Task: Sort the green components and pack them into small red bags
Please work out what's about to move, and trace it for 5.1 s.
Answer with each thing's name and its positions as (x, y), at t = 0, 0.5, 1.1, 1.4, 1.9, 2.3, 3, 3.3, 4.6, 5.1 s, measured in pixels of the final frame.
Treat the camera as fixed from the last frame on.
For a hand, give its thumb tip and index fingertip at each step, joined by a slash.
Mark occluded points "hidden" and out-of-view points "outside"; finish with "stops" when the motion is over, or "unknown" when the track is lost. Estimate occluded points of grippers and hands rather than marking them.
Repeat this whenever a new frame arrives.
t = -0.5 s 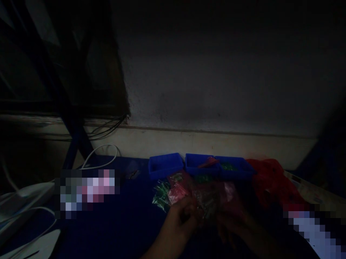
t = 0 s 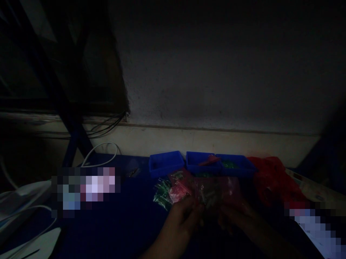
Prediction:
translucent red plastic bag of components: (215, 196) (216, 196) (216, 195) (216, 193) (211, 209) (213, 208) (214, 215) stops
left hand: (206, 202)/(206, 217) (204, 202)/(205, 217) (205, 202)/(205, 218) (212, 209)/(211, 213) (199, 199)/(202, 210) (206, 203)/(203, 214) (212, 221)/(217, 217) (213, 214)/(219, 206) (208, 208)/(208, 214) (211, 210)/(214, 212)
right hand: (220, 205)/(217, 214) (222, 206)/(218, 213) (216, 207)/(210, 216) (217, 203)/(211, 213) (218, 207)/(209, 203) (218, 206)/(211, 202) (223, 221)/(212, 212) (222, 219)/(211, 210) (222, 218)/(212, 211) (222, 220)/(212, 213)

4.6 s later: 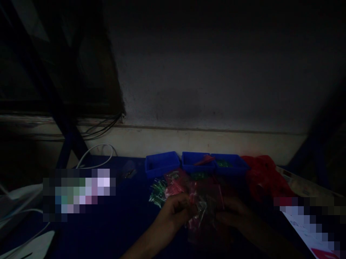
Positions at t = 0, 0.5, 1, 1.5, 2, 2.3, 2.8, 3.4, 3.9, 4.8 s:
translucent red plastic bag of components: (206, 211) (205, 210) (205, 209) (205, 209) (204, 208) (205, 209) (205, 209) (204, 202) (204, 206) (205, 196)
left hand: (200, 205)/(201, 211) (203, 206)/(206, 208) (204, 205)/(208, 210) (202, 204)/(208, 207) (202, 204)/(205, 209) (201, 204)/(202, 209) (201, 205)/(204, 209) (196, 200)/(190, 213) (195, 200)/(196, 208) (206, 216)/(213, 215)
right hand: (214, 214)/(206, 208) (214, 216)/(205, 210) (214, 215)/(204, 211) (213, 214)/(203, 207) (213, 213)/(201, 194) (214, 212)/(202, 194) (213, 211)/(202, 195) (212, 201)/(212, 207) (216, 199)/(211, 202) (208, 214)/(203, 200)

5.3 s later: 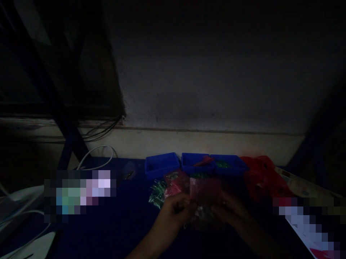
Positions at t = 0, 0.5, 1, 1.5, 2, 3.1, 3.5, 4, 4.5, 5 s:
translucent red plastic bag of components: (205, 201) (203, 201) (203, 204) (204, 203) (203, 203) (203, 194) (208, 201) (207, 202) (203, 199) (202, 201)
left hand: (199, 204)/(198, 211) (194, 198)/(194, 209) (195, 200)/(197, 197) (201, 208)/(198, 194) (201, 205)/(196, 209) (206, 218)/(208, 207) (196, 202)/(195, 195) (198, 204)/(198, 208) (196, 198)/(194, 209) (196, 203)/(196, 201)
right hand: (212, 204)/(205, 190) (212, 197)/(213, 212) (212, 200)/(207, 199) (214, 203)/(214, 209) (213, 202)/(211, 205) (208, 212)/(204, 195) (211, 199)/(205, 193) (211, 204)/(205, 193) (214, 194)/(214, 205) (212, 203)/(212, 203)

